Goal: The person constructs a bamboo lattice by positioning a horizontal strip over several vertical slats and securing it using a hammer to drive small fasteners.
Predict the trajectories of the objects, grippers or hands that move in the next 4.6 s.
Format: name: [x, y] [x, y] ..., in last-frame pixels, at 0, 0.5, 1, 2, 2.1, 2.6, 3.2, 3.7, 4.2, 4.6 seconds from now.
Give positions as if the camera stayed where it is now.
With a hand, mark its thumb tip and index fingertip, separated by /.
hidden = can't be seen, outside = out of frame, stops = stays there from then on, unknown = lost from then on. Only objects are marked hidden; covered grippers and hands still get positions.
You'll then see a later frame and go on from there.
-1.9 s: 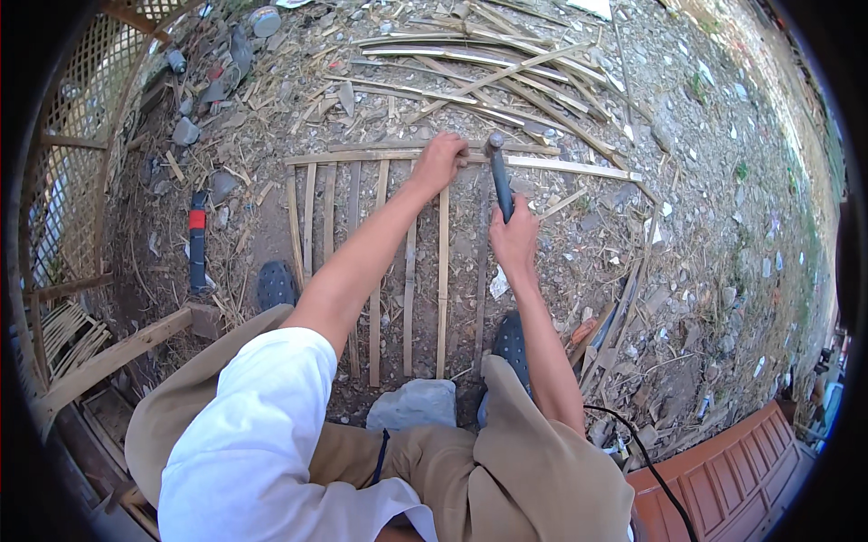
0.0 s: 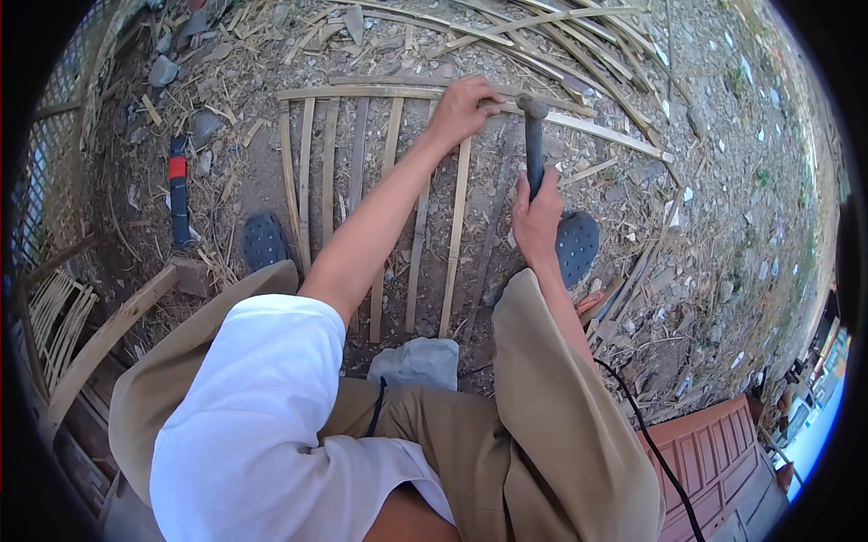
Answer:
hammer with dark handle: [534, 145] [534, 138] [551, 152] [542, 146] [546, 148] [549, 147] [558, 152] [542, 147] [538, 145] [553, 150]
left hand: [498, 112]/[497, 101] [493, 108]/[495, 99] [510, 105]/[516, 102] [514, 106]/[516, 100] [513, 105]/[515, 101] [515, 107]/[516, 102] [514, 105]/[518, 100] [515, 106]/[517, 99] [506, 102]/[517, 96] [501, 101]/[510, 89]

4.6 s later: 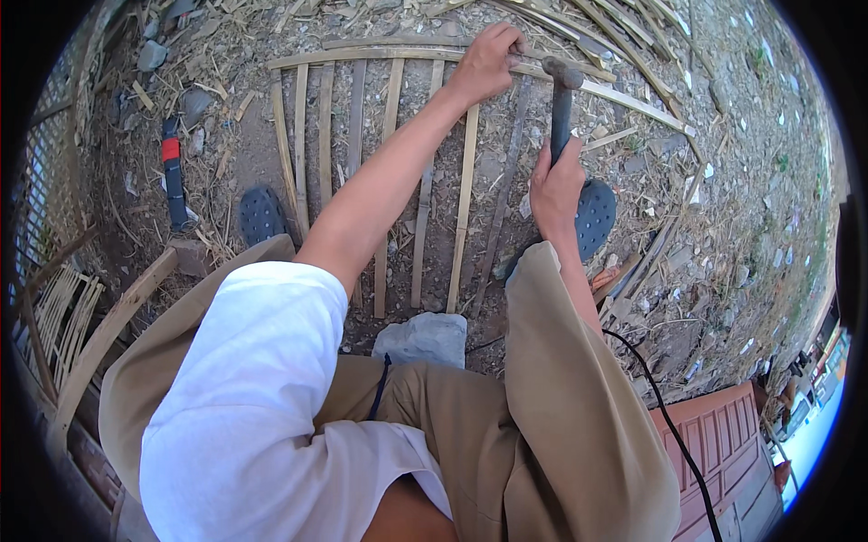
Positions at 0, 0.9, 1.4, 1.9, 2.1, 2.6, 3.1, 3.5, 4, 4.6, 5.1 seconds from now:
hammer with dark handle: [562, 112] [535, 120] [546, 109] [527, 107] [538, 112] [540, 111] [530, 108] [540, 115] [535, 106] [537, 108] [535, 115]
left hand: [503, 61]/[512, 47] [491, 62]/[497, 54] [483, 58]/[490, 52] [482, 59]/[488, 52] unknown
right hand: [540, 140]/[554, 144] [521, 147]/[538, 147] [529, 143]/[547, 141] [522, 144]/[538, 142] [527, 142]/[542, 141] [527, 145]/[543, 143] [519, 148]/[541, 136] [525, 144]/[541, 144] stops

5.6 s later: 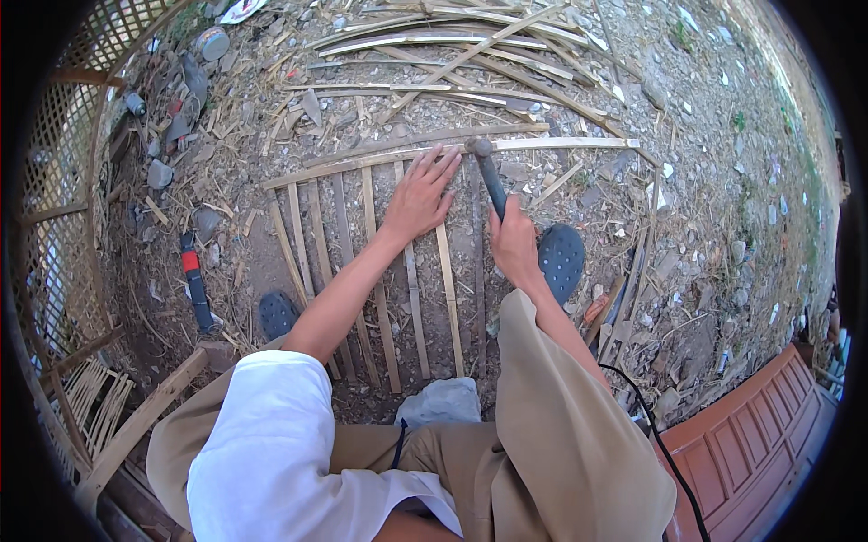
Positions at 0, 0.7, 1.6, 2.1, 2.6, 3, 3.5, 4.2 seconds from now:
hammer with dark handle: [492, 182] [514, 173] [497, 175] [503, 176] [493, 180] [499, 184] [523, 177] [498, 172]

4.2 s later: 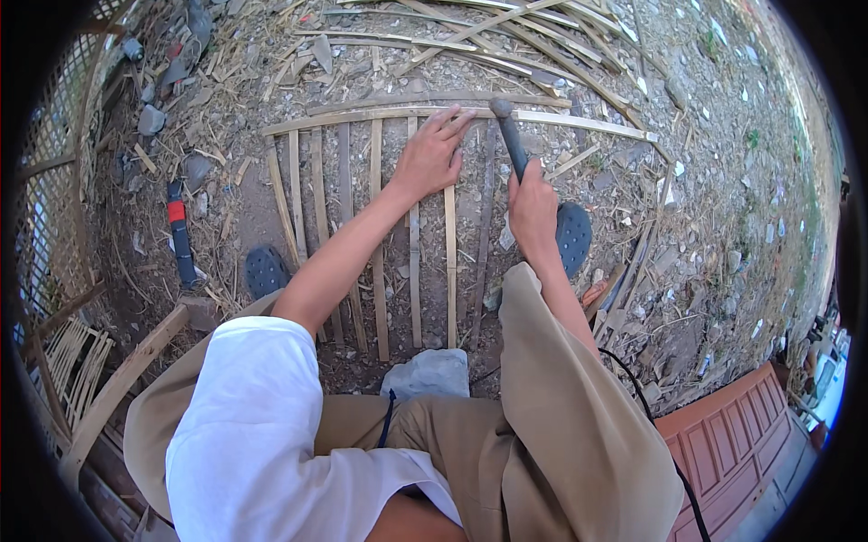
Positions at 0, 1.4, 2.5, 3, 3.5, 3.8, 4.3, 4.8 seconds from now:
hammer with dark handle: [513, 142] [519, 149] [542, 156] [535, 155] [532, 154] [533, 155] [533, 156] [483, 151]
left hand: [456, 152]/[472, 118] [456, 149]/[469, 118] [457, 146]/[469, 121] [472, 119]/[481, 103] [482, 112]/[489, 108] [483, 111]/[488, 107] [459, 108]/[461, 104] [425, 110]/[415, 103]
right hand: [512, 179]/[529, 173] [513, 178]/[529, 177] [529, 183]/[539, 191] [524, 179]/[531, 189] [523, 177]/[530, 190] [523, 178]/[530, 190] [523, 177]/[530, 190] [490, 179]/[505, 178]

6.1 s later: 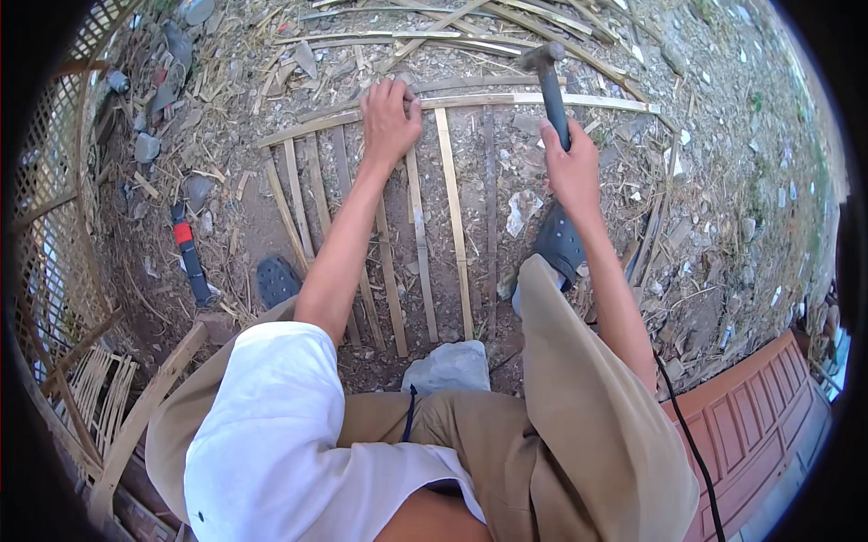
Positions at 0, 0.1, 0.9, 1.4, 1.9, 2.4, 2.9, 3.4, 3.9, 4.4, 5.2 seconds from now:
hammer with dark handle: [552, 96] [548, 63] [509, 138] [521, 131] [521, 128] [515, 131] [521, 128] stops
left hand: [411, 101]/[405, 98] [417, 102]/[415, 95] [481, 103]/[481, 92] [478, 99]/[477, 89] [476, 99]/[472, 93] [469, 99]/[467, 93] [468, 95]/[467, 92] [468, 96]/[467, 92] [464, 97]/[463, 93] stops
right hand: [536, 121]/[548, 139] [535, 75]/[550, 96] [508, 160]/[518, 171] [516, 154]/[527, 164] [516, 154]/[529, 162] [514, 157]/[529, 162] [515, 154]/[530, 162] [516, 155]/[529, 162] [517, 150]/[527, 156] [516, 159]/[526, 165] [516, 150]/[530, 158]

